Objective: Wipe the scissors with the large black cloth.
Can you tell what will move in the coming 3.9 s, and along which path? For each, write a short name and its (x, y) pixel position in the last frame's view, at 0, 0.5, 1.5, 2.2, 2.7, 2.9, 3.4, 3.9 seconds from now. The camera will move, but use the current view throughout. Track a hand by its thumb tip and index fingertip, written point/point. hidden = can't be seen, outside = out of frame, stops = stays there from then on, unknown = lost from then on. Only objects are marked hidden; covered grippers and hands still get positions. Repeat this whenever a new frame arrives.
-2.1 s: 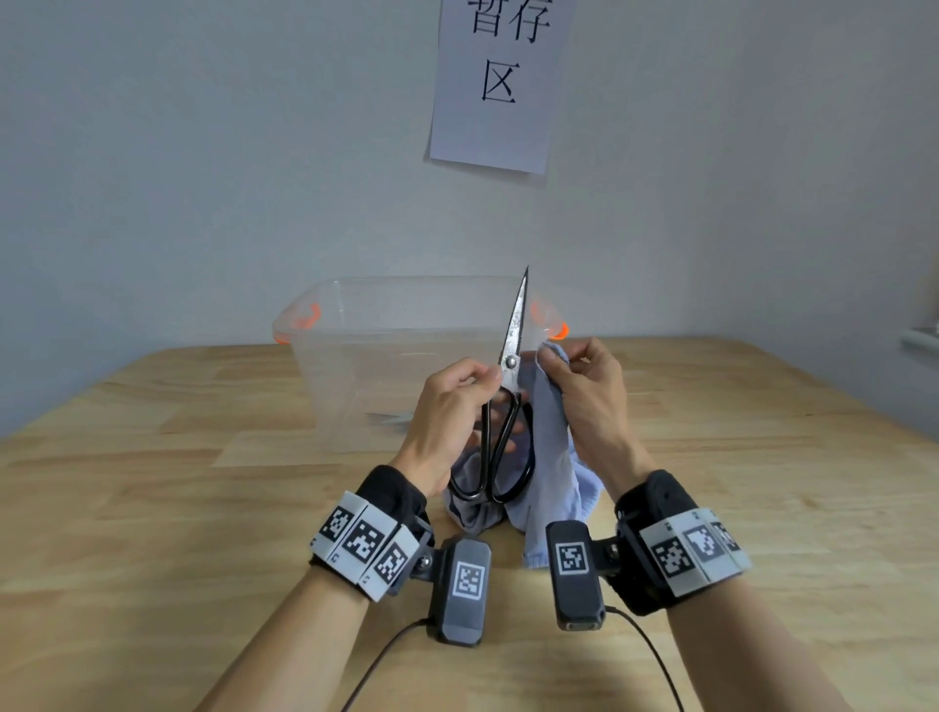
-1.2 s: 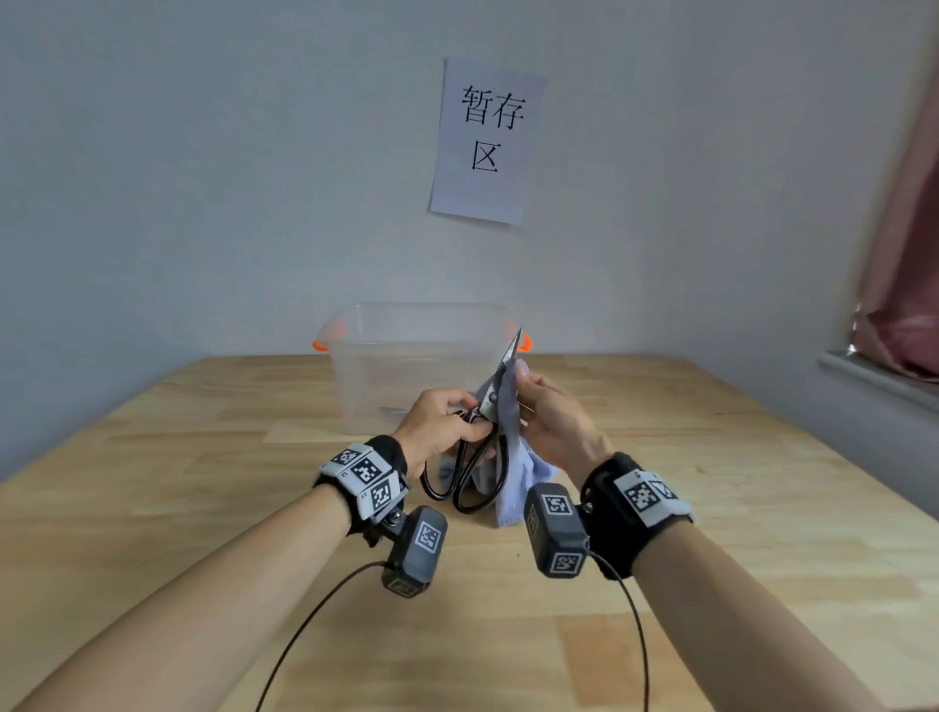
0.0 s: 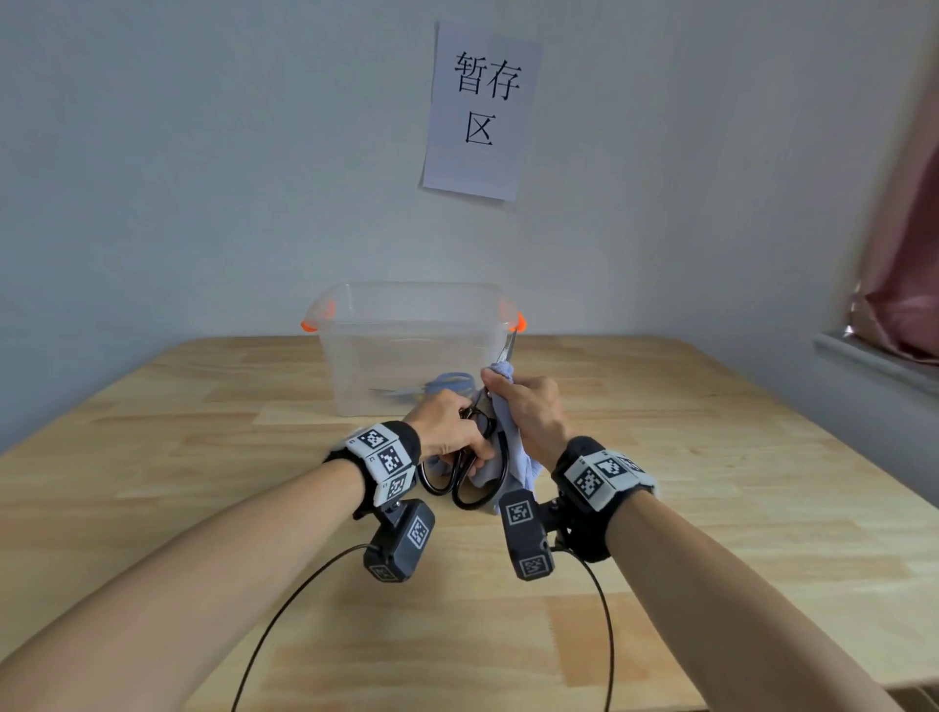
black-handled metal scissors: (483, 414) (483, 419) (475, 431) (470, 430) (488, 432) (493, 433) (496, 442) (499, 440)
light blue-grey cloth: (511, 437) (510, 440) (510, 432) (517, 464) (529, 434) (525, 440) (522, 443) (527, 447)
left hand: (484, 458)/(480, 440) (485, 466)/(478, 448) (466, 483)/(458, 459) (465, 479)/(458, 459) (479, 481)/(471, 458) (483, 485)/(474, 463) (489, 489)/(481, 463) (491, 484)/(486, 464)
right hand: (484, 374)/(486, 396) (489, 373)/(499, 401) (494, 370)/(504, 396) (513, 436)/(531, 437) (532, 392)/(546, 405) (533, 398)/(526, 405) (504, 405)/(505, 413) (514, 402)/(511, 416)

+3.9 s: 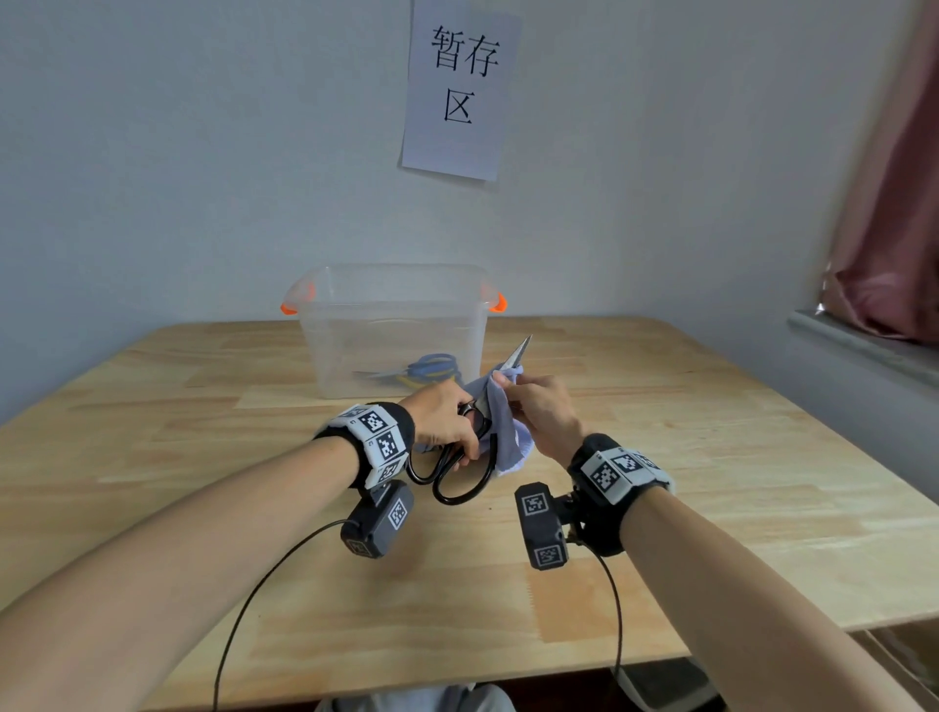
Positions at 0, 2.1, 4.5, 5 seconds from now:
black-handled metal scissors: (478, 415) (438, 423) (450, 429) (421, 429)
light blue-grey cloth: (506, 423) (494, 396) hidden (490, 407)
left hand: (471, 458)/(466, 439) (430, 472)/(422, 451) (441, 472)/(439, 463) (418, 477)/(408, 457)
right hand: (493, 379)/(490, 393) (511, 352)/(507, 357) unknown

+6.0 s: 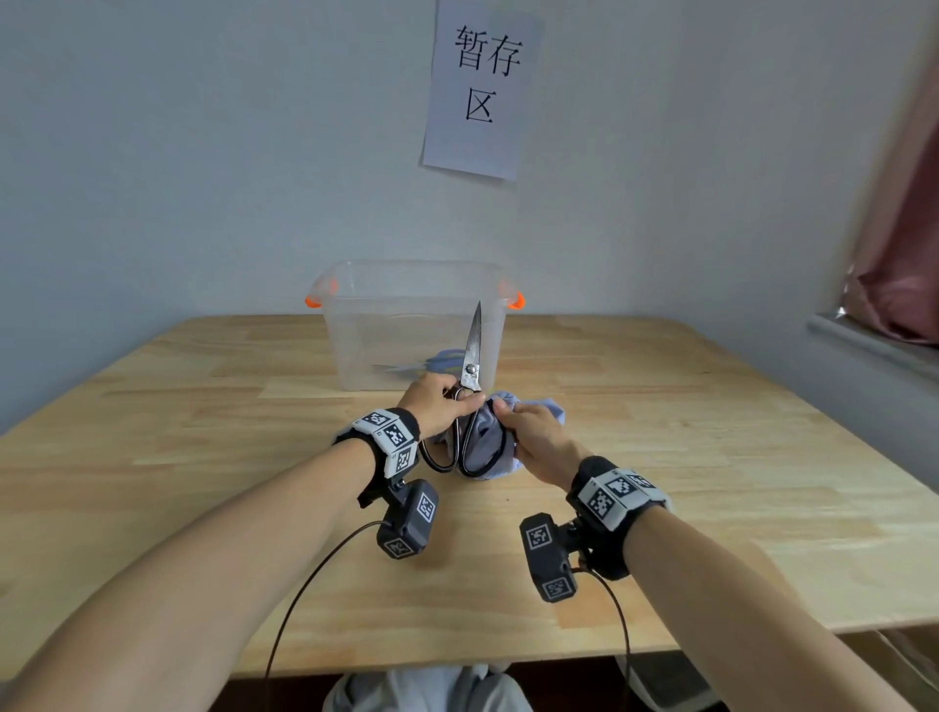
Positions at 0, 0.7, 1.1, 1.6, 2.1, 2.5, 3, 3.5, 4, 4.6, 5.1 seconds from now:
black-handled metal scissors: (469, 388) (476, 391) (470, 396) (476, 395) (482, 396) (479, 397) (481, 400) (482, 396) (483, 398) (480, 400) (480, 407)
light blue-grey cloth: (499, 437) (491, 438) (498, 427) (497, 421) (498, 431) (496, 432) (498, 434) (498, 429) (502, 423) (504, 414) (509, 410)
left hand: (485, 397)/(469, 408) (479, 392)/(449, 404) (478, 401)/(438, 416) (485, 404)/(445, 412) (492, 406)/(449, 416) (488, 406)/(446, 415) (494, 408)/(446, 417) (493, 402)/(450, 414) (493, 404)/(451, 414) (488, 409)/(447, 413) (492, 411)/(446, 421)
right hand: (493, 404)/(471, 415) (510, 406)/(497, 424) (519, 373)/(513, 395) (511, 378)/(497, 397) (487, 385)/(506, 401) (493, 388)/(499, 405) (487, 386)/(494, 401) (490, 379)/(502, 395) (505, 372)/(515, 391) (508, 372)/(512, 385) (517, 364)/(519, 379)

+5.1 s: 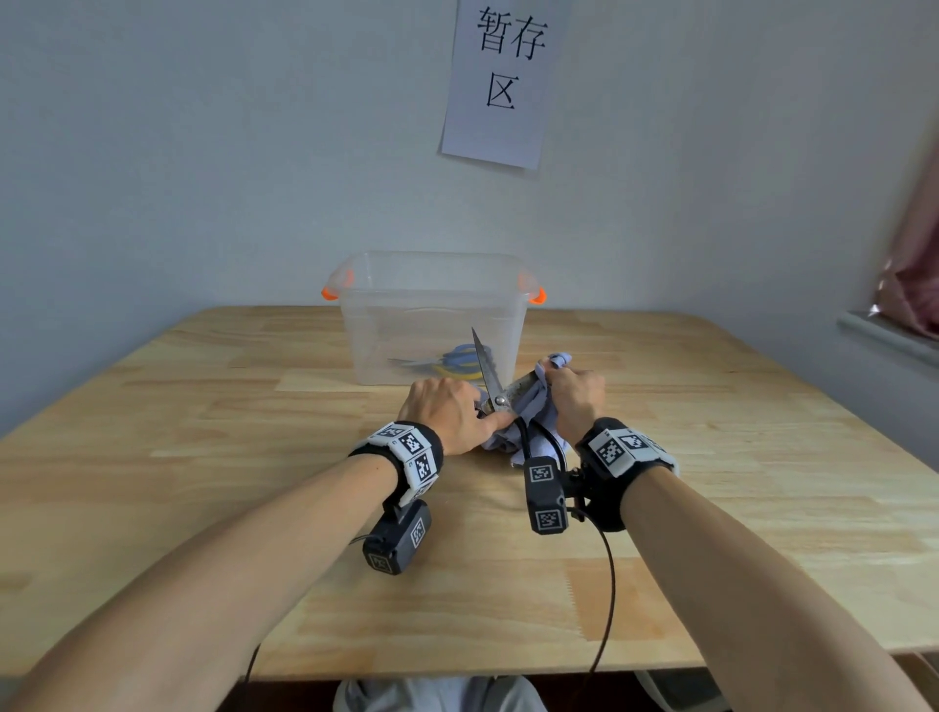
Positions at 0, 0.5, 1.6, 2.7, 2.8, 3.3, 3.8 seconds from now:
light blue-grey cloth: (530, 410) (549, 413) (531, 430) (526, 434) (524, 433) stops
left hand: (513, 411)/(466, 421) (494, 410)/(452, 418) (507, 407)/(468, 417) stops
right hand: (539, 362)/(541, 377) (565, 373)/(570, 385) (515, 406)/(517, 396) (521, 398)/(519, 403) (518, 395)/(521, 404) (508, 387)/(519, 393) (512, 383)/(525, 394)

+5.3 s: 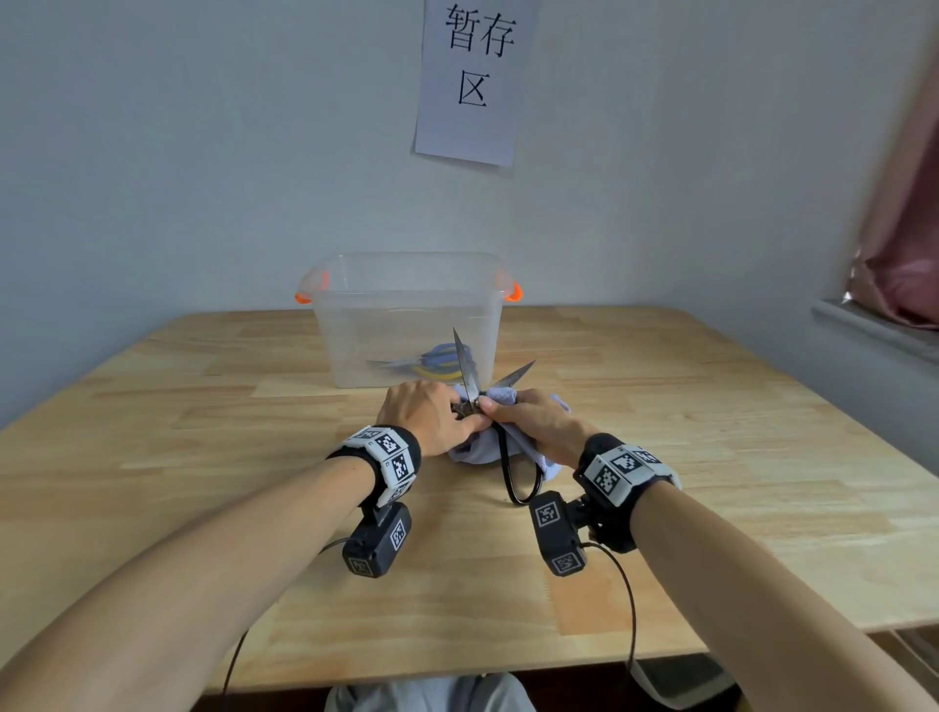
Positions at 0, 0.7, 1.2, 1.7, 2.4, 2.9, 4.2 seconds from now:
light blue-grey cloth: (500, 437) (504, 430) (500, 424) (501, 414) (502, 410) (528, 407) (507, 418)
left hand: (487, 413)/(457, 416) (490, 408)/(445, 421) (488, 408)/(453, 416) (487, 407)/(442, 420) (481, 415)/(437, 425) (478, 418)/(435, 432) (491, 400)/(444, 416)
right hand: (483, 402)/(474, 410) (486, 391)/(483, 397) (493, 385)/(489, 389) (500, 374)/(496, 383) (499, 370)/(499, 383) (537, 367)/(539, 379) (505, 386)/(503, 384)

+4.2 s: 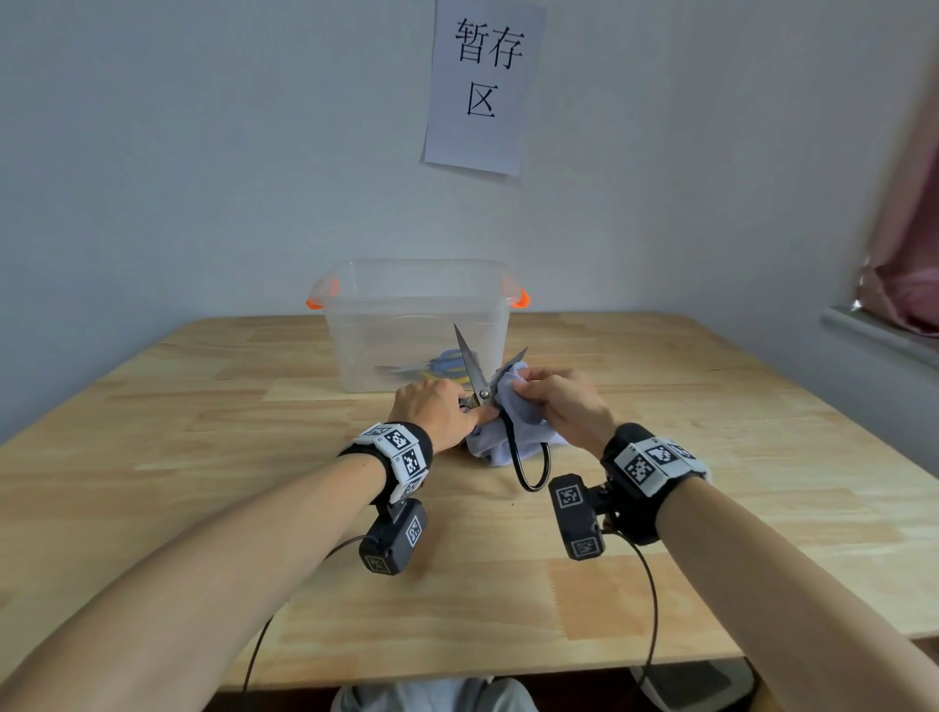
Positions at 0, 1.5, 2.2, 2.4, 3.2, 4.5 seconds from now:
black-handled metal scissors: (486, 399) (496, 407) (493, 409) (494, 411) (503, 410) (504, 412)
left hand: (498, 405)/(452, 421) (507, 413)/(471, 421) (503, 417)/(457, 429) (503, 416)/(456, 429) (511, 418)/(466, 425) (528, 442)/(478, 426)

